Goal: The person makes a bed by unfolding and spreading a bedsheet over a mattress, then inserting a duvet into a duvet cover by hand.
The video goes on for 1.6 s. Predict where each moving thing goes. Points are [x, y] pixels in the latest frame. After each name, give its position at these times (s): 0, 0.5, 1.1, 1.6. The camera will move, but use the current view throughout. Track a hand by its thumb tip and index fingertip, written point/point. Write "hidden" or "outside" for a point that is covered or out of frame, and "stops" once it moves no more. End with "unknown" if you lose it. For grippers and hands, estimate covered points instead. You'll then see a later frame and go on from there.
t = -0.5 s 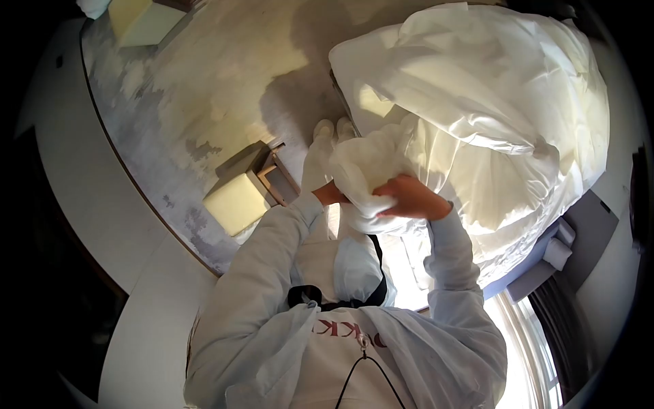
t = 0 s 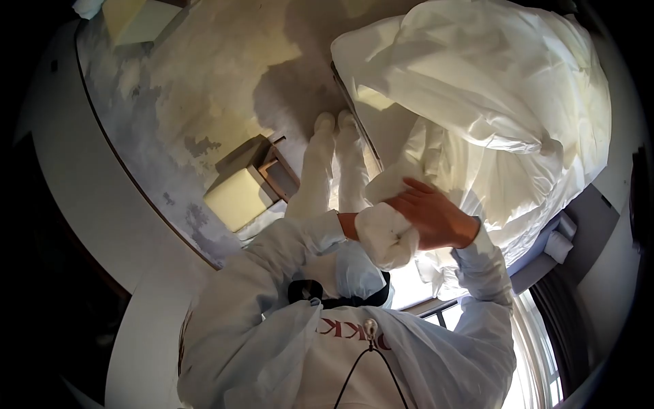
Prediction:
white duvet with cover: [455, 148] [449, 171] [461, 144] [484, 124]
left hand: [392, 247]/[414, 216] [372, 197]/[371, 189] [388, 181]/[389, 167] [389, 214]/[403, 198]
right hand: [401, 241]/[388, 205] [458, 255]/[458, 238] [460, 235]/[462, 213] [438, 206]/[421, 158]

